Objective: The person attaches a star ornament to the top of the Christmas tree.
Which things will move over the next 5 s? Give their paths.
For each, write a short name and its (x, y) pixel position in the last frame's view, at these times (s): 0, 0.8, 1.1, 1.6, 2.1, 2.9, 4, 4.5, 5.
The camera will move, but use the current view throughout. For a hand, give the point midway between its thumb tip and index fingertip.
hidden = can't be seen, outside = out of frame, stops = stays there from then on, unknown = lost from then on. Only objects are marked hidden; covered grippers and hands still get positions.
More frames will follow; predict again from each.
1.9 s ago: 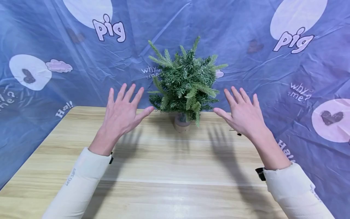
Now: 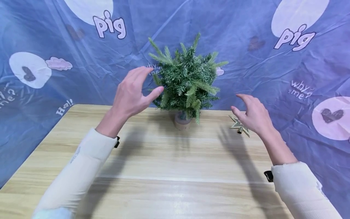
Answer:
left hand: (160, 78) (169, 75) unknown
right hand: (238, 100) (246, 106) (245, 109) (246, 110) (247, 111) (248, 111) (253, 120) (255, 123) (257, 126)

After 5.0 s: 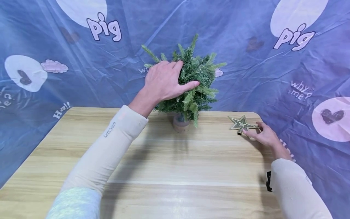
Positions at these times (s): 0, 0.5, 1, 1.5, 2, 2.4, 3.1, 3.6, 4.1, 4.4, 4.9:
gold star tree topper: (241, 125) (241, 125) (241, 125) (240, 124) (239, 118) (239, 114) (236, 106) (235, 101) (234, 96) (234, 92) (236, 82)
right hand: (256, 127) (256, 131) (256, 130) (255, 129) (256, 121) (254, 118) (253, 111) (251, 106) (251, 101) (251, 98) (253, 88)

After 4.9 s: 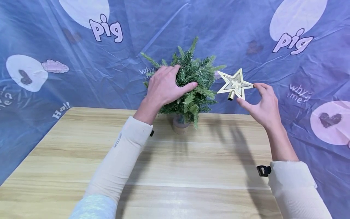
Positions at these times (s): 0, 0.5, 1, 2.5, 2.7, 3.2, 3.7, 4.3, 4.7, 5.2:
gold star tree topper: (235, 85) (235, 78) (233, 74) (228, 54) (227, 51) (222, 49) (215, 48) (210, 45) (211, 44) (210, 40)
right hand: (251, 91) (252, 86) (250, 82) (243, 61) (242, 60) (237, 57) (231, 56) (226, 53) (227, 51) (224, 47)

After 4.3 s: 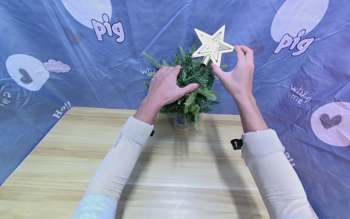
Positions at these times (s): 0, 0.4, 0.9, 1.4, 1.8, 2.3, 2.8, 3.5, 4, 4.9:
gold star tree topper: (212, 46) (213, 44) (211, 40) (207, 37) (206, 36) (202, 35) (199, 36) (201, 36) (203, 35) (199, 42)
right hand: (227, 53) (228, 51) (226, 48) (222, 45) (221, 43) (217, 41) (214, 42) (214, 47) (213, 48) (212, 53)

